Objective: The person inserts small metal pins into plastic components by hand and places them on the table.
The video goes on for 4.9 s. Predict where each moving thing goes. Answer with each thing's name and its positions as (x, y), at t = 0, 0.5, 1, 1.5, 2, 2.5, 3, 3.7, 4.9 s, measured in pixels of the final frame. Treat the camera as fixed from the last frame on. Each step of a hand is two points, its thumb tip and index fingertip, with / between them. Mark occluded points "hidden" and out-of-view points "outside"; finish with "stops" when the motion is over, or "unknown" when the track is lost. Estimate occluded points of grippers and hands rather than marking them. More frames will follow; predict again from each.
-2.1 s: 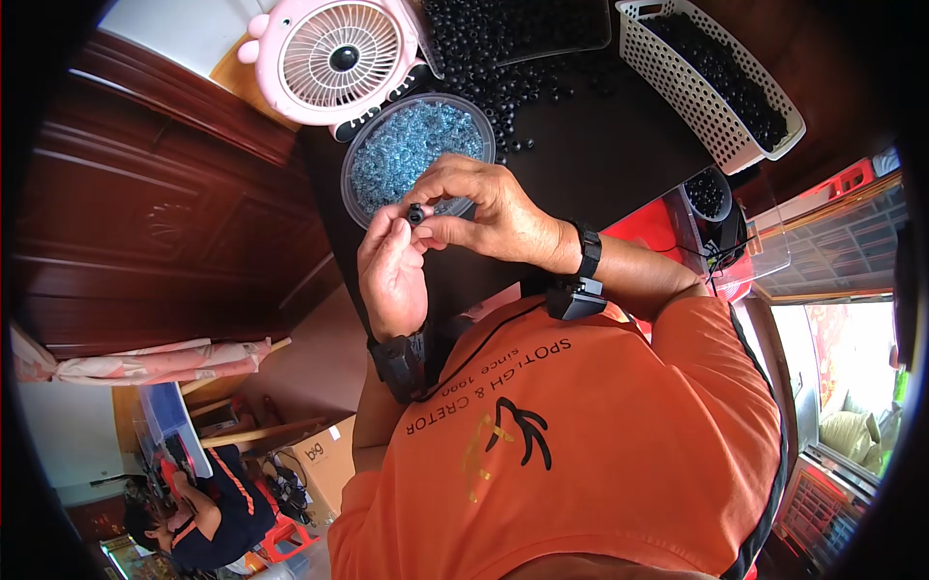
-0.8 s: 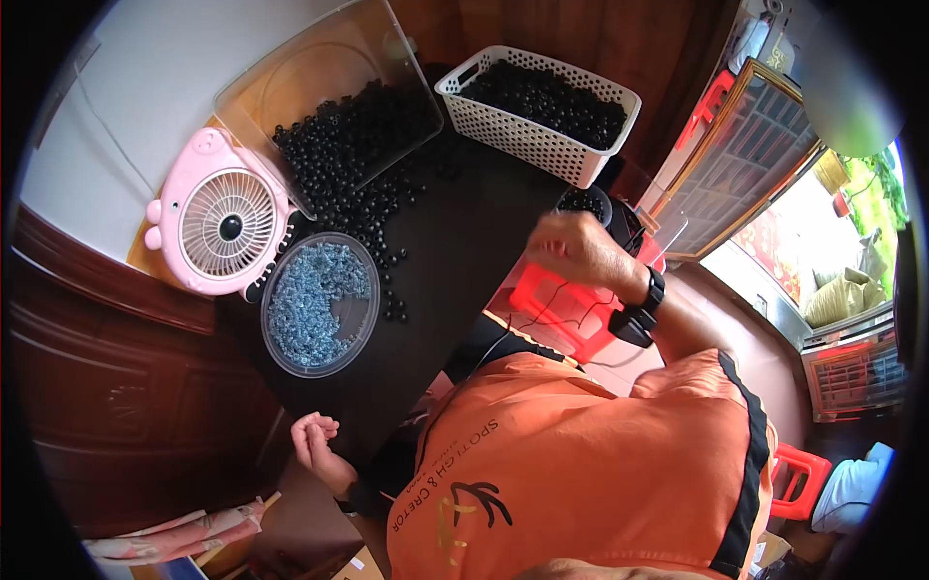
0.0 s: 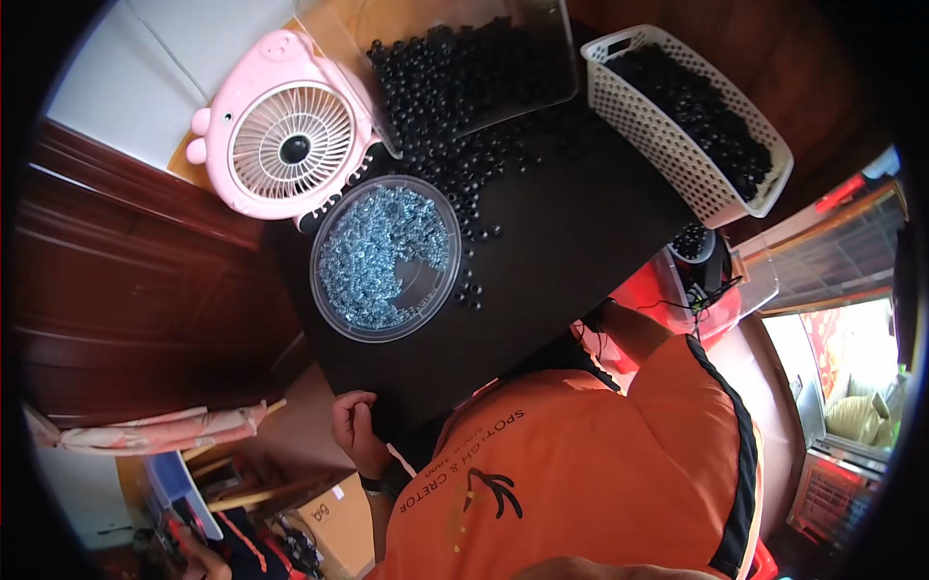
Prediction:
left hand: (360, 404)/(365, 399) (366, 407)/(367, 397) (363, 407)/(366, 396) (366, 403)/(370, 395) (369, 403)/(373, 395) (356, 403)/(361, 391) (347, 405)/(356, 396) outside/(386, 579) (359, 281)/(379, 280)
right hand: (563, 312)/(557, 309) (555, 312)/(551, 311) (548, 313)/(544, 312) (540, 311)/(536, 313) (543, 306)/(539, 309) (602, 299)/(595, 300) (604, 359)/(602, 357) (488, 237)/(494, 224) (478, 219)/(469, 210)

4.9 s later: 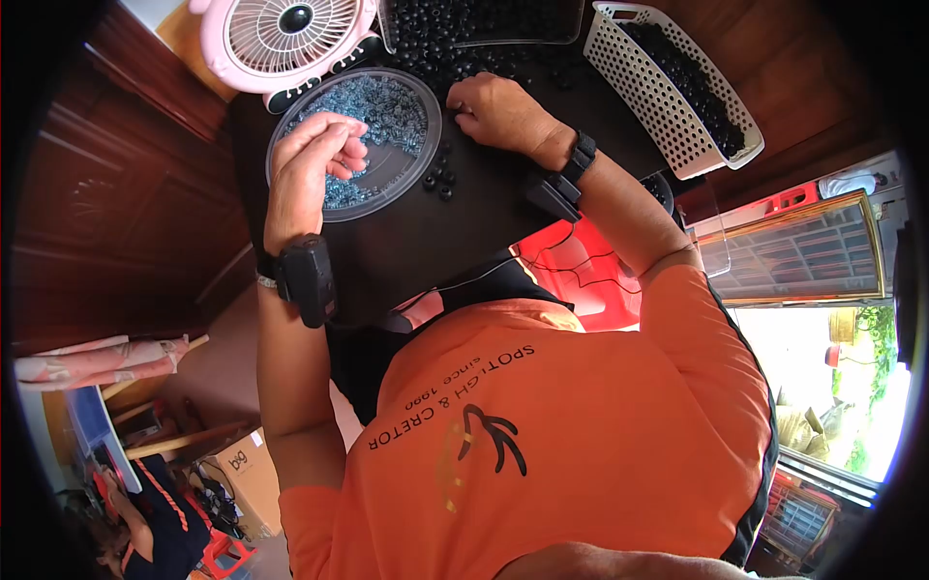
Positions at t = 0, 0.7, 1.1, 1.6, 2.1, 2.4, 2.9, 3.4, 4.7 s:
black plastic bead: (453, 112) (354, 127) (355, 135) (306, 128) (302, 128) (325, 130) (354, 139) (356, 139) (345, 132)
left hand: (341, 123)/(361, 130) (344, 125)/(360, 127) (350, 133)/(360, 138) (299, 130)/(314, 124) (292, 132)/(310, 124) (313, 132)/(328, 125) (347, 137)/(361, 137) (346, 138)/(363, 138) (335, 130)/(350, 127)
right hand: (464, 113)/(457, 103) (369, 131)/(353, 114) (372, 133)/(354, 119) (390, 152)/(384, 146) (371, 147)/(369, 136) (363, 117)/(364, 110) (370, 127)/(367, 117) (350, 113)/(365, 137) (358, 127)/(356, 114)

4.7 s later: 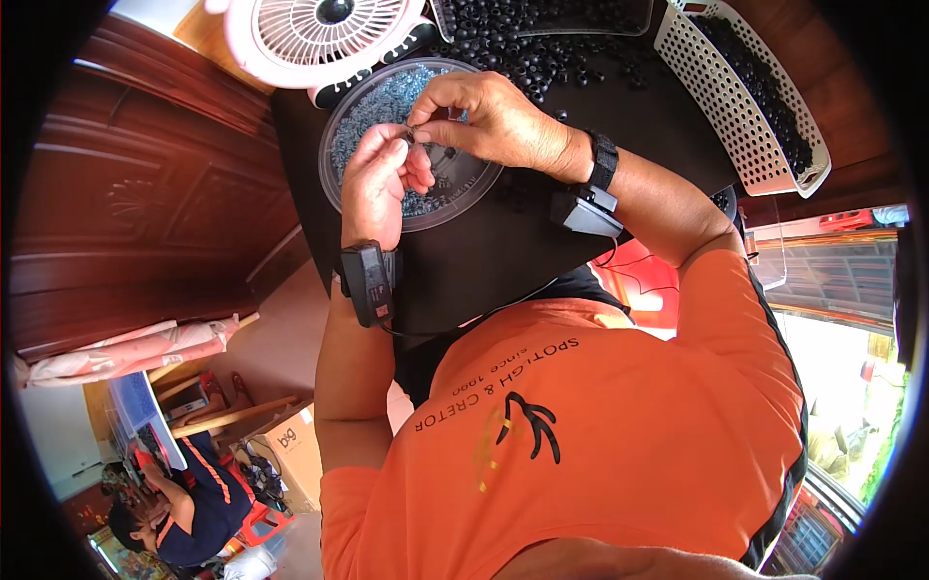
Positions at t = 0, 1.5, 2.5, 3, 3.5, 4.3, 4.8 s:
black plastic bead: (408, 139) (381, 134) (409, 142) stops
left hand: (397, 138)/(413, 133) (367, 139)/(389, 130) (394, 142)/(412, 140) (395, 142)/(413, 139) (397, 141)/(414, 143) (392, 141)/(406, 136) (398, 140)/(426, 133)
right hand: (424, 136)/(420, 122) (453, 160)/(453, 147) (424, 129)/(412, 125) (426, 118)/(412, 114) (421, 136)/(412, 131) (419, 154)/(413, 127) (424, 151)/(415, 123)

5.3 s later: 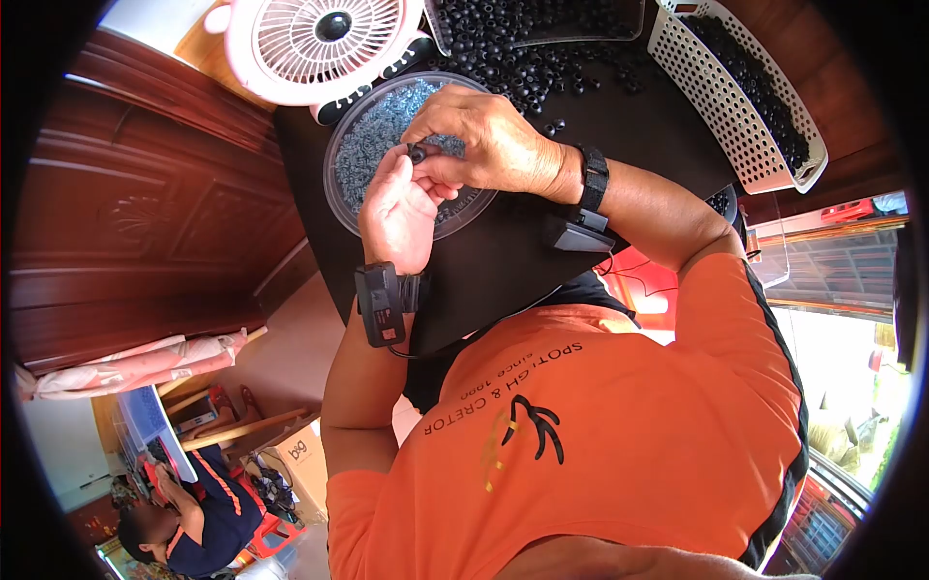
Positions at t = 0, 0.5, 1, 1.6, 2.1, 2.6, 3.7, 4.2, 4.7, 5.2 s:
black plastic bead: hidden hidden hidden hidden hidden hidden (434, 158) (427, 155) (432, 156) (372, 151)
left hand: (403, 157)/(425, 149) (404, 159)/(429, 151) (389, 157)/(405, 148) (400, 156)/(426, 148) (394, 157)/(422, 150) (397, 157)/(415, 157) (420, 154)/(439, 145) (412, 151)/(433, 149) (415, 155)/(430, 147) (358, 153)/(380, 151)
right hand: (428, 168)/(415, 138) (423, 151)/(420, 146) (424, 181)/(412, 142) (427, 179)/(422, 155) outside (556, 51)/(555, 39) (443, 172)/(420, 149) (439, 169)/(428, 142) (442, 166)/(440, 140) (452, 173)/(444, 166)

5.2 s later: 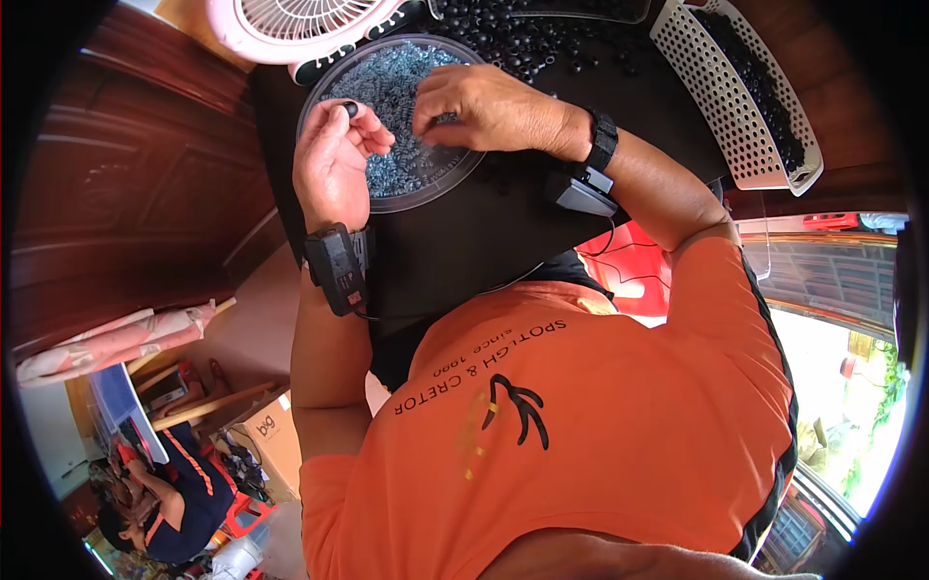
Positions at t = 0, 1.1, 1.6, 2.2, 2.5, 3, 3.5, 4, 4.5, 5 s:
black plastic bead: (350, 109) (358, 108) (400, 111) (403, 116) (384, 114) (358, 77) (378, 49) (398, 56) (405, 53) (418, 55)
left hand: (335, 110)/(359, 109) (340, 109)/(364, 108) (382, 109)/(406, 108) (378, 112)/(404, 105) (365, 119)/(392, 113) (332, 82)/(368, 80) (359, 50)/(387, 52) (380, 55)/(403, 59) (386, 55)/(410, 57) (400, 55)/(421, 60)
right hand: (434, 138)/(427, 129) (421, 140)/(412, 130) (414, 93)/(407, 98) (412, 130)/(401, 109) (507, 15)/(501, 2) (568, 62)/(564, 52) (544, 64)/(542, 57) (483, 29)/(476, 26) (420, 40)/(401, 39) (425, 48)/(411, 44)

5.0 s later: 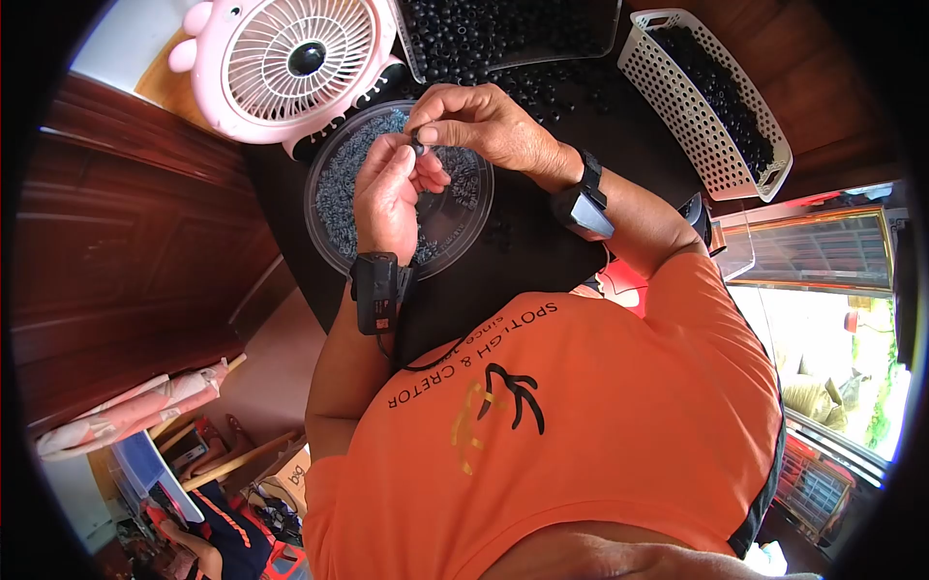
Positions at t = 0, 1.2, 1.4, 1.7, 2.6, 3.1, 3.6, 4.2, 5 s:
black plastic bead: (418, 144) (437, 112) (441, 106) hidden hidden hidden hidden hidden hidden
black plastic bead: hidden hidden hidden hidden (491, 127) (414, 149) (420, 150) stops
right hand: (425, 138)/(410, 133) (423, 170)/(417, 148) (459, 116)/(461, 92) (702, 16)/(720, 4) (496, 141)/(497, 119) (428, 162)/(415, 136) (430, 165)/(422, 138) (432, 163)/(421, 133) (434, 162)/(417, 140)

